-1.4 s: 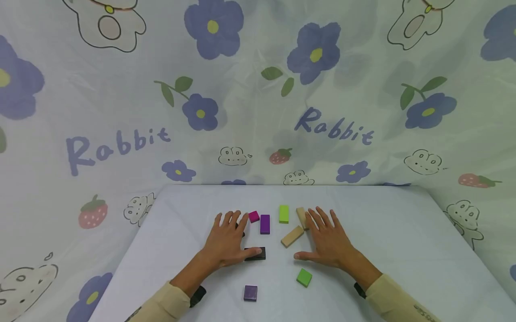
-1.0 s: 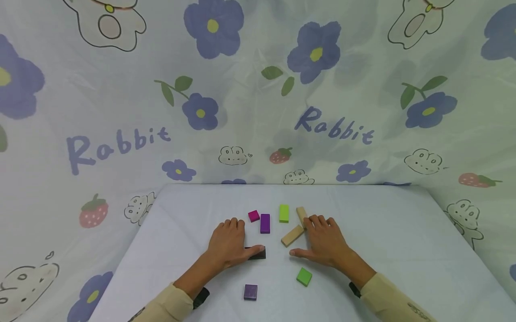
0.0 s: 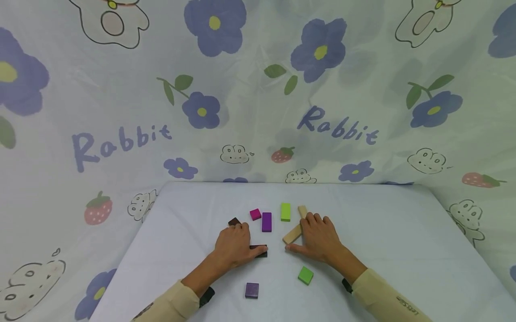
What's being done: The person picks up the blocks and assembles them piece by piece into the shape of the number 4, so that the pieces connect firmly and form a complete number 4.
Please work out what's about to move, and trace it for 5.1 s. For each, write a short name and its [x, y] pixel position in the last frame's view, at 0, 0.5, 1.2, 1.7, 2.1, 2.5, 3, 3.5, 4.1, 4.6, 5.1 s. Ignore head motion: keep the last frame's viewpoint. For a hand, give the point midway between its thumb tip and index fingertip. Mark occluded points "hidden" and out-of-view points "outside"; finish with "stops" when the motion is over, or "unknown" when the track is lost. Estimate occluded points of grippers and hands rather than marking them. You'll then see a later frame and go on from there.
dark brown rectangular block: [257, 250] [257, 250] [259, 250] [259, 250] [260, 249] [263, 247] [267, 243] [271, 240] [277, 239] [279, 248] [279, 248]
long natural wood block: [293, 233] [293, 233] [293, 234] [292, 234] [292, 236] [292, 239] [293, 251] [292, 256] [291, 262] stops
left hand: [246, 244] [249, 244] [252, 247] [250, 255] [251, 253] [254, 250] [260, 245] [264, 241] [271, 240] [273, 242] [271, 248]
right hand: [287, 238] [287, 238] [287, 238] [286, 238] [285, 239] [284, 241] [285, 253] [283, 259] [281, 264] stops

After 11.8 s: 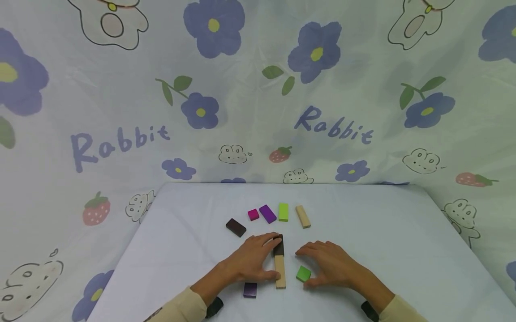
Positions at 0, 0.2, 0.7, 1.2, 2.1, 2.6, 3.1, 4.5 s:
green square block: [303, 274] [303, 274] [303, 274] [302, 275] [300, 260] [299, 245] [295, 234] [279, 227]
right hand: [291, 272] [293, 273] [294, 274] [294, 277] [295, 263] [293, 249] [289, 239] [273, 231]

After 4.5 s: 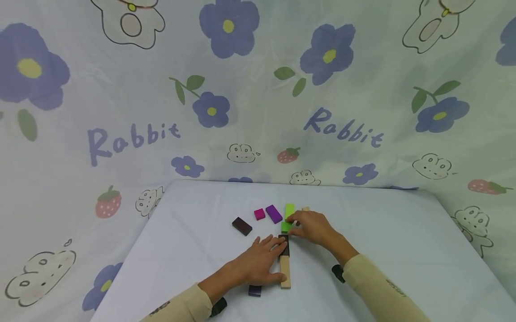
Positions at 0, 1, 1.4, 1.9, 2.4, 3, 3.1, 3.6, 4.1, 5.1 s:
right hand: [279, 231] [275, 233] [275, 233] [275, 233] [276, 233] [279, 230] [282, 226] [297, 220] [305, 219] [300, 219]

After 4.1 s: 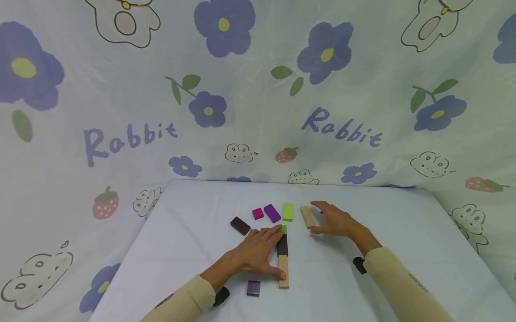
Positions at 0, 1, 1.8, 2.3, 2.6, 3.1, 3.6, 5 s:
long natural wood block: [307, 216] [306, 214] [307, 213] [308, 215] [308, 217] [308, 222] [304, 225] [295, 230]
right hand: [303, 218] [298, 218] [301, 217] [304, 217] [304, 219] [303, 224] [298, 228] [288, 232]

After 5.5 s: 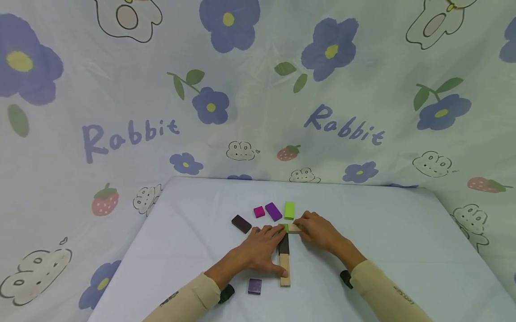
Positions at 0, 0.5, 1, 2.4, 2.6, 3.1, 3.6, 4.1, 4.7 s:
right hand: [289, 231] [289, 231] [288, 228] [289, 213] [288, 214] [284, 213] [282, 211] [281, 212] [277, 214]

